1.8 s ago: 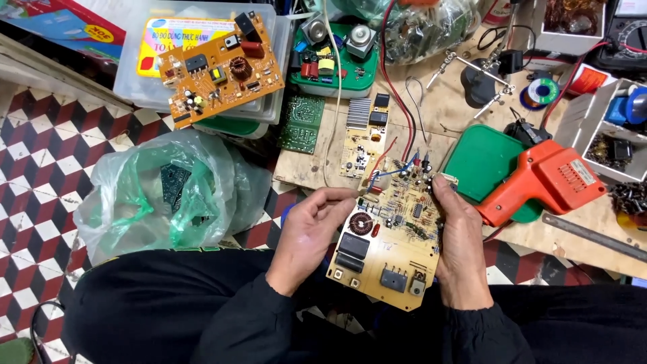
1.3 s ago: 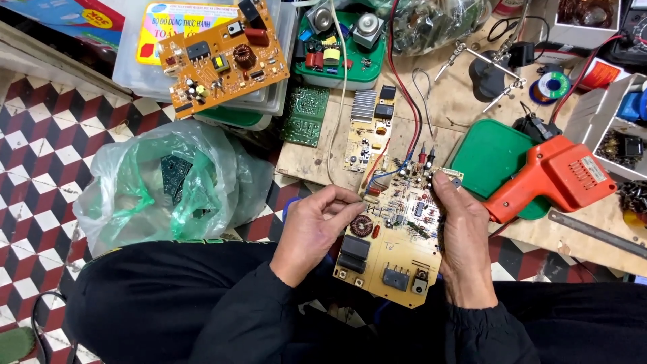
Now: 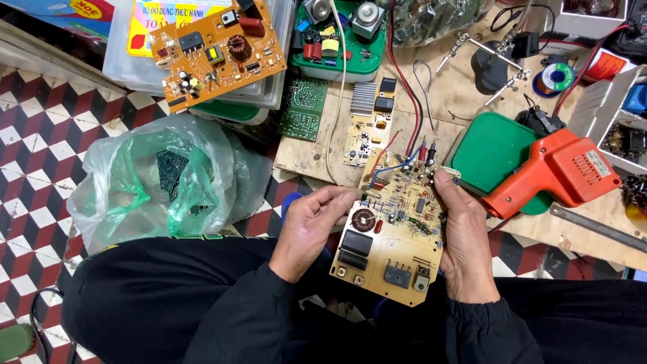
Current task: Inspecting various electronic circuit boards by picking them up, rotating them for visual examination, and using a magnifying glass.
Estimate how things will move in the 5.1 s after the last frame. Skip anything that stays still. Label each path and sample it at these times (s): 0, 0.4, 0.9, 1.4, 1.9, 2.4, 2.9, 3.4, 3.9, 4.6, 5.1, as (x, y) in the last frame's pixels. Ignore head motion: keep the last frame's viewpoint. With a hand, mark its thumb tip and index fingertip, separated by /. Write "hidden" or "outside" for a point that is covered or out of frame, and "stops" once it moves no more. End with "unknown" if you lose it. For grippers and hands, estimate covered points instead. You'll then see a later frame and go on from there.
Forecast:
left hand: (351, 196)/(359, 192) (355, 205)/(363, 194) (353, 207)/(353, 184) (351, 207)/(345, 180) (352, 205)/(345, 178) (354, 204)/(359, 192) (354, 205)/(361, 197) (352, 203)/(358, 200) (344, 182)/(351, 174) (427, 153)/(420, 143) (451, 142)/(455, 141)
right hand: (432, 173)/(425, 173) (436, 176)/(429, 176) (438, 177)/(428, 176) (443, 179)/(433, 175) (444, 179)/(431, 180) (444, 181)/(435, 174) (442, 180)/(436, 171) (436, 179)/(433, 174) (418, 199)/(431, 180) (485, 189)/(498, 164) (501, 194)/(520, 173)

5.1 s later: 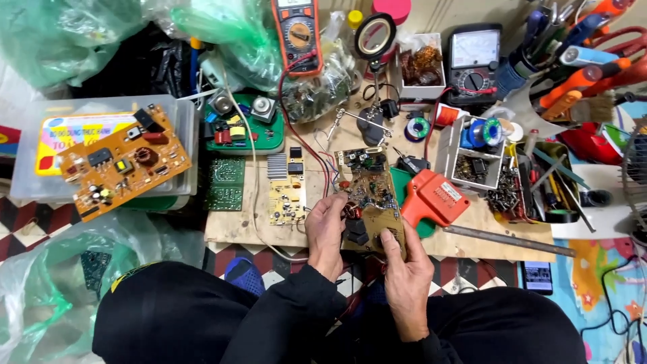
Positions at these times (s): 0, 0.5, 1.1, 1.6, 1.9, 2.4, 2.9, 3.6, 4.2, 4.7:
left hand: (342, 200)/(347, 197) (344, 202)/(348, 198) (331, 206)/(334, 203) (319, 213)/(323, 208) (318, 215)/(321, 210) (314, 215)/(316, 211) (312, 218)/(314, 214) (307, 217)/(308, 214) (307, 212)/(312, 206) (307, 212)/(311, 207)
right hand: (385, 239)/(396, 217) (395, 233)/(402, 214) (403, 231)/(402, 215) (396, 233)/(396, 215) (395, 235)/(394, 217) (395, 236)/(393, 217) (392, 237)/(390, 216) (392, 238)/(390, 219) (385, 240)/(383, 224) (385, 239)/(382, 222)

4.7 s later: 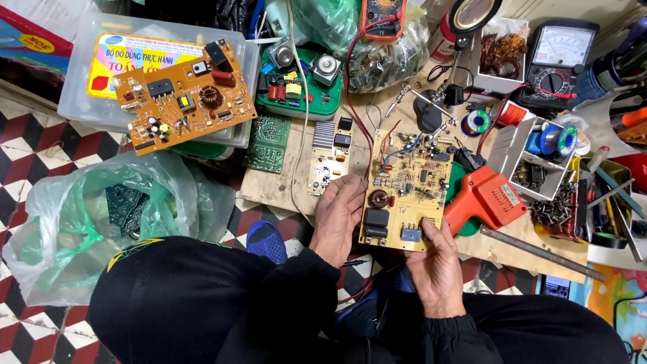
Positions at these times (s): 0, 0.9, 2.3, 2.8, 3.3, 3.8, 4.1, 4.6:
tiny electronic component: hidden hidden hidden hidden (421, 168) (490, 71) (469, 50) (454, 52)
left hand: (355, 182)/(357, 179) (354, 183)/(357, 179) (335, 174)/(330, 172) (337, 174)/(336, 167) (413, 180)/(416, 159) (480, 76)/(488, 41) (460, 52)/(464, 39) (454, 58)/(460, 41)
right hand: (428, 226)/(427, 208) (426, 225)/(426, 205) (423, 226)/(426, 210) (379, 205)/(382, 194) (431, 184)/(417, 171) (505, 81)/(486, 74) (480, 53)/(471, 53) (462, 56)/(456, 56)

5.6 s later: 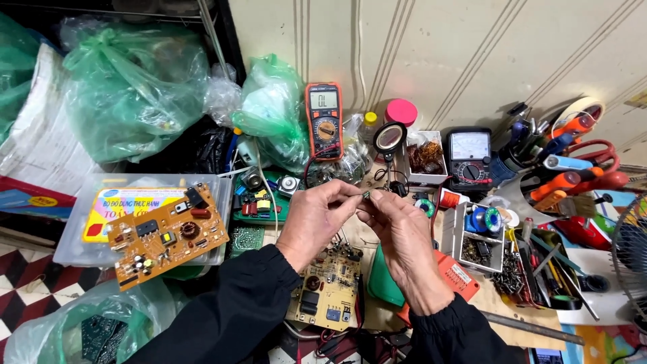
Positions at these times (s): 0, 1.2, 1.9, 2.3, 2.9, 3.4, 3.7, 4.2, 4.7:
left hand: (358, 201)/(361, 193) (344, 204)/(345, 200) (326, 198)/(325, 195) (313, 189)/(311, 186) (304, 184)/(306, 180) (318, 198)/(314, 189) stops
right hand: (375, 197)/(369, 194) (399, 178)/(387, 181) (375, 181)/(383, 178) (374, 180)/(373, 184) (389, 220)/(377, 243) (353, 242)/(352, 272) (351, 244)/(351, 274) (351, 245)/(350, 276) (350, 251)/(349, 275)

